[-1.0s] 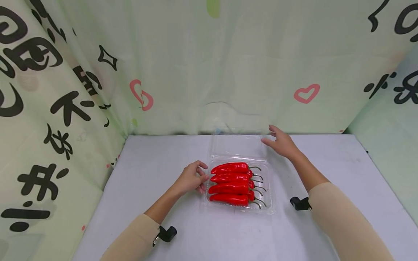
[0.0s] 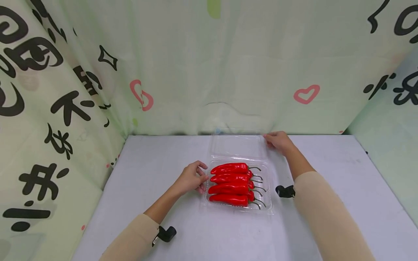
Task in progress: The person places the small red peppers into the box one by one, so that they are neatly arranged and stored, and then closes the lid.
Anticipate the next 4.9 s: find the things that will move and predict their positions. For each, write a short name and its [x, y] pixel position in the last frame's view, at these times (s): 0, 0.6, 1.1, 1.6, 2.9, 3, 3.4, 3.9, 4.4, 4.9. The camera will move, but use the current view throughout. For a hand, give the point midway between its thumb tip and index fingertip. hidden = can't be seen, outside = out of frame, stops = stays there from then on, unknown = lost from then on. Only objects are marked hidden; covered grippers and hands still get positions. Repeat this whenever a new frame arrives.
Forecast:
clear plastic clamshell box of red peppers: [238, 181] [239, 182] [238, 182] [238, 181] [238, 167] [238, 166] [238, 163] [238, 160] stops
left hand: [214, 172] [214, 172] [214, 172] [214, 171] [215, 160] [215, 159] [215, 156] [215, 154] [214, 153] [214, 157]
right hand: [268, 137] [267, 137] [269, 132] [272, 128] [276, 125] [277, 126] [279, 135] [278, 146] [278, 152] [277, 158]

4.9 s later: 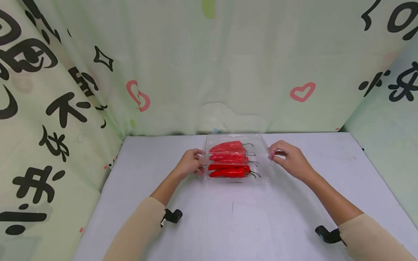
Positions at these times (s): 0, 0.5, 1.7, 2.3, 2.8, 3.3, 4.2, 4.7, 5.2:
left hand: [212, 157] [210, 157] [212, 173] [212, 178] stops
right hand: [274, 157] [275, 161] [274, 169] [274, 172] [272, 178] [270, 181] stops

